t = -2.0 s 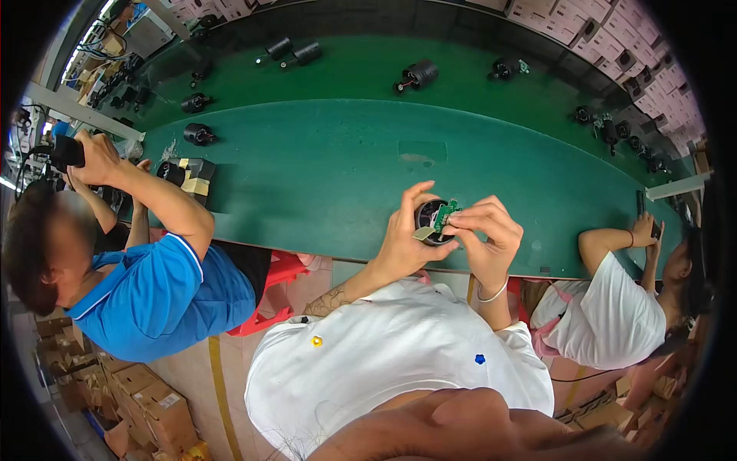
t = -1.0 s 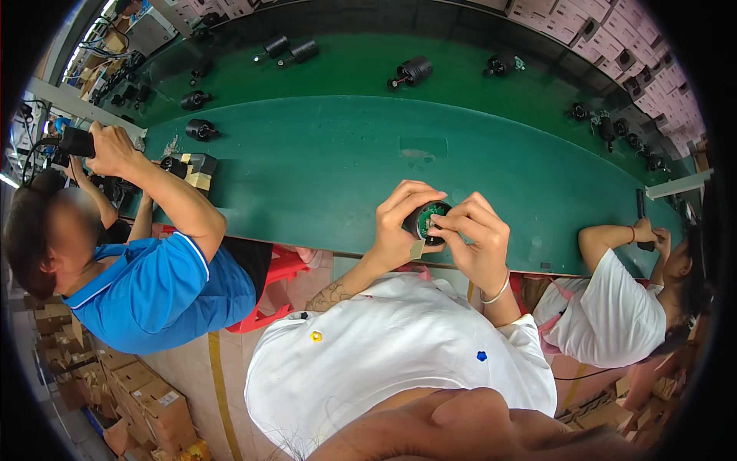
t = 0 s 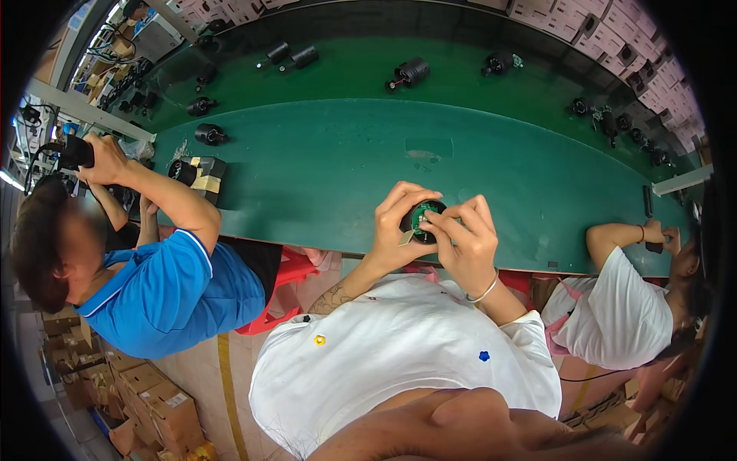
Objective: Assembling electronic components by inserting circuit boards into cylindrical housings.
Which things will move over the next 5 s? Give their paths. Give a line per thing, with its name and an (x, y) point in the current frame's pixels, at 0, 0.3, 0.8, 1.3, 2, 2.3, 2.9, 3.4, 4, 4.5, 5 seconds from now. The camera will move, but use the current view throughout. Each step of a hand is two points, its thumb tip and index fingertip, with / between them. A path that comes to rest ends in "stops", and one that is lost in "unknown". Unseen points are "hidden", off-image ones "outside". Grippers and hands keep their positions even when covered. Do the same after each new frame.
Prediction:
black cylindrical housing: (424, 221) (419, 221) (420, 221) (418, 218) (422, 221) (429, 207) (425, 219) (431, 227) (433, 228) (427, 229) (433, 231)
green circuit board with wires: (424, 219) (418, 220) (420, 221) (418, 218) (423, 209) (426, 205) (425, 217) (437, 229) (439, 232) (438, 228) (438, 225)
left hand: (441, 237)/(438, 198) (438, 231)/(426, 187) (438, 227)/(402, 169) (441, 230)/(413, 160) (435, 228)/(426, 178) (443, 228)/(433, 185) (448, 231)/(424, 199) (448, 229)/(428, 208) (443, 227)/(420, 212) (444, 222)/(422, 212) (447, 225)/(432, 216)
right hand: (432, 223)/(428, 219) (427, 226)/(429, 212) (419, 233)/(412, 198) (415, 228)/(413, 193) (410, 229)/(407, 202) (432, 213)/(433, 203) (428, 222)/(431, 216) (428, 232)/(435, 230) (425, 234)/(435, 234) (428, 237)/(438, 240) (427, 239)/(438, 199)

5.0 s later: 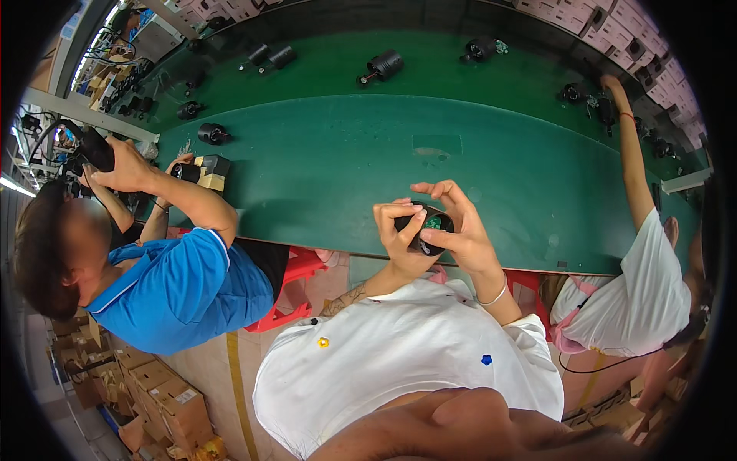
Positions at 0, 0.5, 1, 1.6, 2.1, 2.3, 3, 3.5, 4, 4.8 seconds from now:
black cylindrical housing: (426, 230) (434, 219) (464, 183) (485, 182) (519, 99) stops
black cylindrical housing: (480, 50) (480, 50) (480, 50) (480, 50) (480, 50) (480, 50) (467, 44) (345, 232) (422, 250) (413, 260)
green circuit board with wires: (501, 47) (501, 47) (501, 47) (501, 47) (501, 47) (501, 47) (439, 93) (352, 169) (439, 191) (444, 213)
left hand: (443, 222)/(425, 215) (450, 226)/(434, 199) (440, 229)/(436, 199) (444, 257)/(464, 197) (427, 228)/(421, 197) (420, 222)/(411, 198) (414, 221)/(413, 216) (422, 216)/(398, 167) (449, 273)/(450, 219) (422, 277)/(438, 217)
right hand: (420, 238)/(433, 197) (427, 221)/(435, 186) (444, 193)/(474, 171) (455, 187)/(480, 181) (519, 93)/(527, 83) (513, 88)/(524, 81) (470, 42)/(475, 27) (429, 207)/(402, 159) (465, 200)/(462, 170) (461, 198)/(462, 201)

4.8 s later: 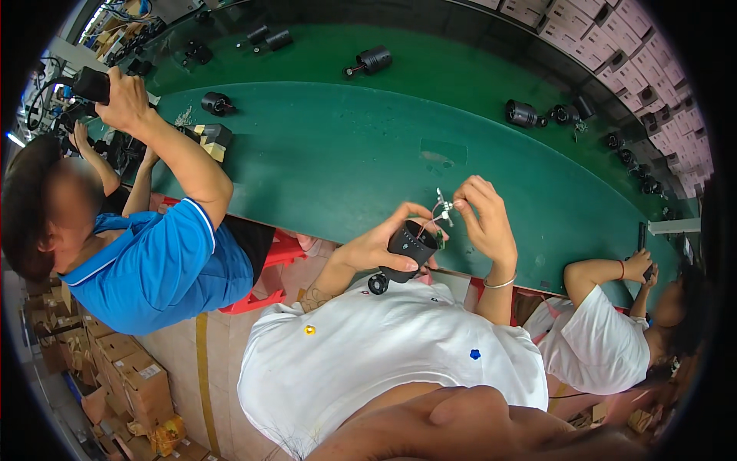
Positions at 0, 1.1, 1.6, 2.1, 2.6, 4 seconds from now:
black cylindrical housing: (410, 249) (412, 244) (424, 242) (438, 241) (446, 244) (437, 240)
green circuit board with wires: (444, 207) (442, 209) (460, 209) (459, 219) (449, 236) (433, 237)
left hand: (409, 271)/(431, 215) (415, 271)/(433, 206) (429, 273)/(435, 190) (450, 265)/(455, 218) (461, 262)/(462, 224) (440, 260)/(446, 210)
right hand: (456, 199)/(457, 203) (445, 215)/(437, 198) (465, 212)/(469, 201) (460, 229)/(466, 226) (458, 247)/(455, 245) (447, 244)/(444, 239)

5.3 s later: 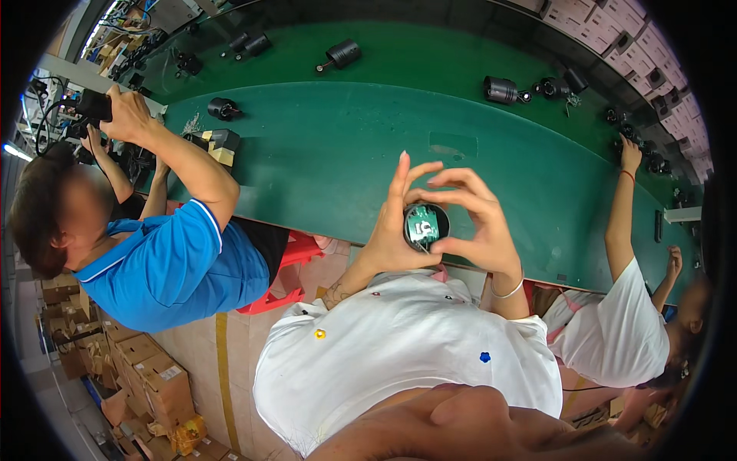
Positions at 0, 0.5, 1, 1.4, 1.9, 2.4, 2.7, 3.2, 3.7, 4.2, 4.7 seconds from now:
black cylindrical housing: (425, 227) (443, 227) (436, 224) (439, 229) (446, 244) (443, 241) (449, 238) (453, 238) (457, 244) (499, 201) (512, 204)
green circuit board with wires: (423, 225) (432, 220) (431, 222) (433, 223) (444, 239) (432, 227) (436, 225) (439, 225) (441, 238) (469, 202) hidden
left hand: (445, 246)/(407, 153) (453, 241)/(434, 170) (455, 239)/(443, 179) (460, 232)/(443, 205) (455, 230)/(443, 213) (450, 223)/(427, 209) (449, 220)/(433, 209) (450, 220)/(436, 208) (454, 246)/(460, 219) (459, 230)/(458, 194) (454, 228)/(451, 186)
right hand: (428, 238)/(427, 210) (429, 236)/(433, 224) (443, 235)/(447, 226) (432, 230)/(435, 223) (432, 245)/(435, 236) (424, 247)/(431, 243) (422, 240)/(437, 201) (425, 239)/(446, 199) (439, 232)/(450, 179) (474, 198)/(516, 169) (463, 206)/(500, 207)

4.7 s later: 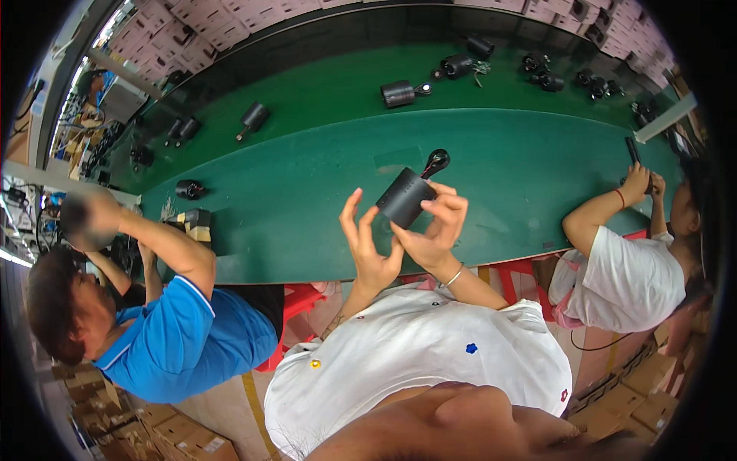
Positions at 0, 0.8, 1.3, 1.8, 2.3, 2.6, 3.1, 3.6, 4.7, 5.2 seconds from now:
black cylindrical housing: (405, 198) (422, 190) (307, 115) (273, 115) stops
black cylindrical housing: (456, 67) (456, 67) (456, 67) (456, 67) (431, 84) (402, 233) (388, 271) (383, 260) (362, 274) (388, 255)
green circuit board with wires: (481, 68) (481, 68) (481, 68) (481, 68) (432, 130) (376, 201) (410, 211) (426, 225) (404, 203) (409, 223)
left hand: (399, 235)/(379, 200) (364, 241)/(390, 196) (381, 238)/(349, 213) (390, 237)/(368, 217) (387, 235)/(368, 211) (405, 247)/(372, 186) (411, 295)/(406, 224) (407, 280)/(385, 223) (350, 288)/(389, 226) (409, 279)/(403, 226)
right hand: (397, 213)/(423, 202) (389, 205)/(405, 200) (329, 117)/(323, 96) (398, 67)/(413, 46) (434, 96)/(442, 64) (426, 246)/(395, 201) (425, 211)/(414, 199) (431, 206)/(439, 211) (411, 213)/(411, 194) (419, 227)/(427, 219)

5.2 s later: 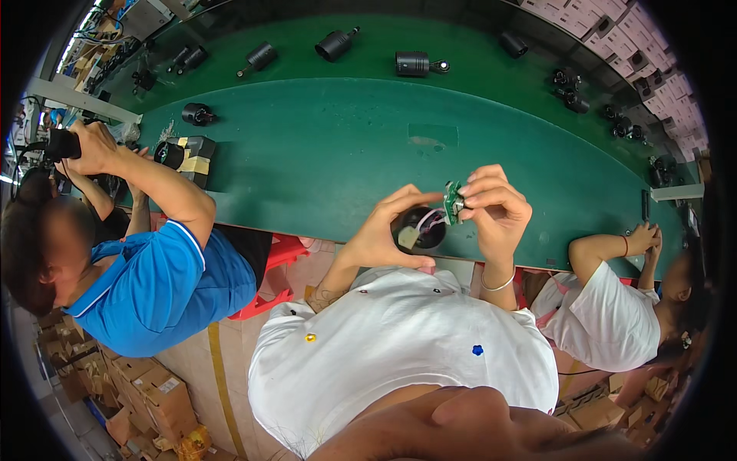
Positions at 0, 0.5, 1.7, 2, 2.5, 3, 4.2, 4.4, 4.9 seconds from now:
black cylindrical housing: (419, 229) (430, 221) (428, 209) (427, 216) (428, 209) (416, 205) (424, 199) (427, 199) (424, 207)
green circuit board with wires: (453, 203) (470, 187) (436, 207) (430, 213) (426, 208) (418, 205) (429, 198) (433, 198) (436, 204)
left hand: (425, 257)/(432, 200) (437, 250)/(434, 202) (455, 214)/(439, 182) (448, 211)/(433, 191) (439, 209)/(430, 186) (430, 206)/(410, 177) (439, 213)/(407, 164) (442, 215)/(416, 164) (446, 219)/(426, 183)
right hand: (454, 207)/(466, 202) (469, 200)/(477, 196) (437, 221)/(442, 220) (431, 226)/(430, 227) (433, 216)/(431, 215) (418, 214)/(418, 178) (426, 195)/(437, 178) (429, 197)/(440, 186) (429, 210)/(437, 203)

